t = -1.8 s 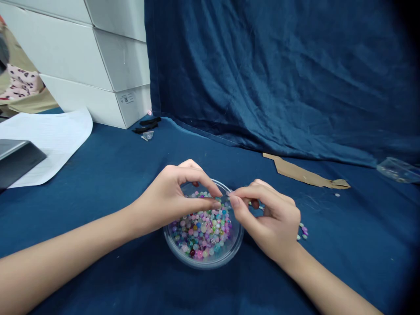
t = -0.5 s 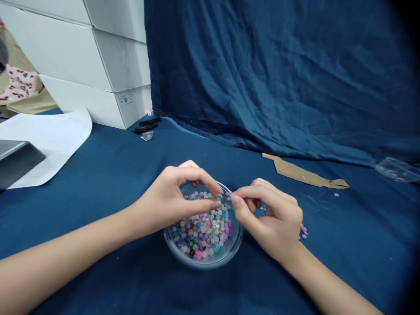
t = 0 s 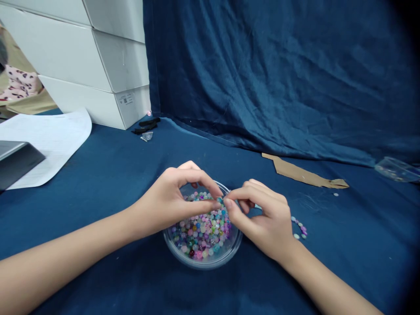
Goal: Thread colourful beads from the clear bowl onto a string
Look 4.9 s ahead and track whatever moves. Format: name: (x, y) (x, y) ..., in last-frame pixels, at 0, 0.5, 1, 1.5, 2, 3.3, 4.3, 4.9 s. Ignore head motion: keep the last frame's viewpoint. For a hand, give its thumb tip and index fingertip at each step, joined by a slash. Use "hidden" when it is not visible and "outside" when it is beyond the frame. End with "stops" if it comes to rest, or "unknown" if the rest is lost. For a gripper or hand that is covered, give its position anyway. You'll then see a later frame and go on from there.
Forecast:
left hand: (221, 206)/(221, 198) (218, 203)/(221, 198) (222, 201)/(216, 185) (220, 196)/(217, 187) (214, 197)/(218, 197) (216, 196)/(215, 197) (223, 211)/(226, 201) (223, 211)/(227, 202)
right hand: (228, 199)/(227, 205) (225, 203)/(225, 210) (217, 206)/(214, 202) (241, 182)/(233, 184) (225, 196)/(223, 201) (229, 191)/(228, 199) (236, 200)/(232, 200) (233, 201)/(228, 201)

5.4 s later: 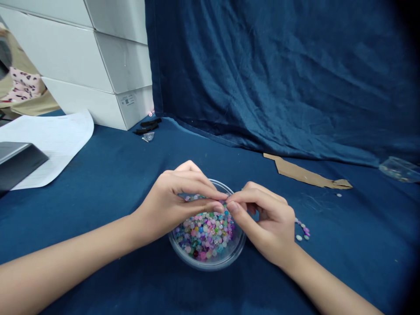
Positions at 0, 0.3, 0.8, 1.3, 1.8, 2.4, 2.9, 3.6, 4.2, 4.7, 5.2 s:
string of colourful beads: (300, 223) (297, 221) (297, 220) (297, 220) (299, 223) (296, 220) (297, 220) (296, 220) (295, 221) (301, 229) (305, 238)
left hand: (224, 210)/(233, 204) (224, 209)/(230, 201) (223, 207)/(230, 191) (222, 204)/(225, 192) (217, 194)/(221, 190) (219, 187)/(220, 177) (217, 191)/(217, 195) (198, 218)/(199, 221) (206, 215)/(204, 216) (224, 205)/(223, 200) (224, 206)/(227, 196)
right hand: (230, 203)/(227, 207) (227, 205)/(226, 209) (226, 203)/(225, 209) (222, 200)/(219, 204) (239, 178)/(235, 185) (226, 198)/(227, 208) (221, 205)/(221, 186) (225, 194)/(224, 199) (223, 195)/(222, 199) (234, 195)/(235, 199) (235, 200)/(237, 205)

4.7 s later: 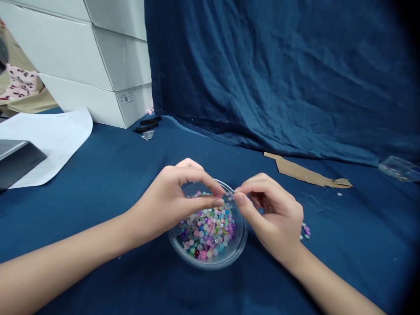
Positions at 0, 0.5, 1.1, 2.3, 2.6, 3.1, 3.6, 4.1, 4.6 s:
string of colourful beads: (305, 227) (310, 237) (258, 207) (300, 218) (303, 220) (302, 219) (302, 221) (300, 219) (306, 225)
left hand: (226, 203)/(225, 198) (226, 205)/(229, 195) (225, 205)/(229, 195) (225, 201)/(226, 189) (225, 199)/(222, 188) (224, 196)/(222, 190) (213, 188)/(214, 187) (201, 217)/(198, 217) (223, 208)/(219, 204)
right hand: (236, 193)/(237, 198) (237, 199)/(240, 203) (236, 200)/(237, 204) (222, 208)/(219, 198) (234, 187)/(231, 190) (235, 192)/(233, 176) (230, 192)/(227, 196) (228, 194)/(223, 197) (236, 193)/(234, 195)

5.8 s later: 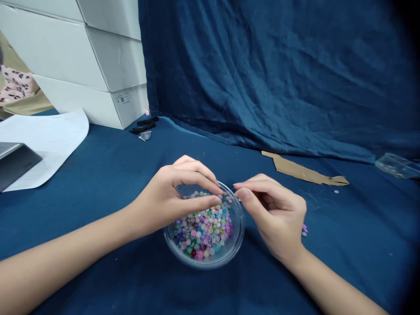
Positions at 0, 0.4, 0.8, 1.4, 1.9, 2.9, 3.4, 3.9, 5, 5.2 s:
string of colourful beads: (304, 228) (305, 228) (306, 230) (305, 228) (301, 222) (297, 216) (302, 221) (300, 219) (295, 218) (294, 218)
left hand: (222, 203)/(222, 200) (225, 208)/(217, 203) (223, 207)/(220, 201) (222, 206)/(222, 200) (221, 204)/(230, 198) (216, 195)/(219, 192) (215, 192)/(218, 187) (217, 196)/(224, 192) (194, 216)/(193, 218) (204, 208)/(202, 209)
right hand: (237, 191)/(233, 191) (235, 196)/(231, 195) (234, 198)/(229, 196) (231, 198)/(226, 197) (228, 197)/(223, 200) (230, 220)/(223, 220) (236, 178)/(238, 183) (224, 196)/(222, 201) (221, 195)/(220, 201) (221, 195)/(220, 201)

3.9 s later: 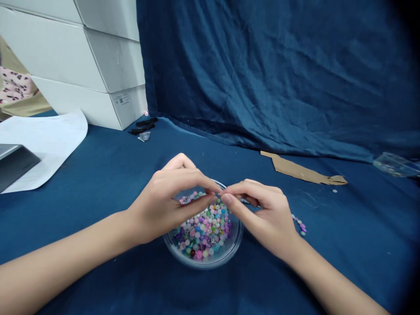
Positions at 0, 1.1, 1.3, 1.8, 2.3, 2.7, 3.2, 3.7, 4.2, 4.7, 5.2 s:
string of colourful beads: (297, 220) (292, 218) (291, 218) (297, 225) (298, 224) (300, 232) (300, 232) (301, 229) (300, 228) (301, 230) (299, 226)
small clear bead: hidden hidden (200, 205) (215, 200) (217, 203) hidden hidden hidden hidden hidden hidden
left hand: (216, 196)/(222, 193) (193, 216)/(191, 219) (203, 209)/(201, 210) (218, 208)/(225, 197) (221, 210)/(223, 203) (222, 223)/(218, 215) (229, 231)/(219, 217) (219, 207)/(230, 202) (220, 208)/(224, 203) (221, 209)/(231, 200) (220, 205)/(230, 196)
right hand: (222, 197)/(221, 201) (219, 195)/(219, 202) (219, 195)/(219, 202) (233, 196)/(229, 198) (228, 199)/(224, 201) (232, 204)/(228, 207) (230, 212)/(226, 213) (232, 199)/(230, 203) (230, 199)/(225, 200) (230, 198)/(225, 196) (228, 199)/(224, 200)

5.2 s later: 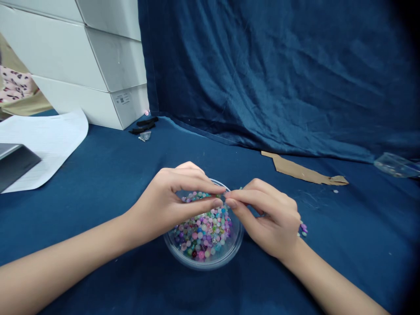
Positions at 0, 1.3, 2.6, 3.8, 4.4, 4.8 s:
string of colourful beads: (303, 227) (303, 220) (298, 218) (305, 225) stops
small pale green bead: (222, 198) (242, 181) hidden hidden hidden hidden
left hand: (223, 205)/(232, 196) (220, 199)/(225, 180) (197, 192)/(200, 193) (220, 209)/(219, 206) (221, 208)/(223, 204) (222, 208)/(226, 207)
right hand: (230, 199)/(226, 200) (232, 183)/(231, 189) (227, 193)/(227, 200) (237, 199)/(235, 205) (238, 197)/(238, 204) (236, 201)/(238, 209)

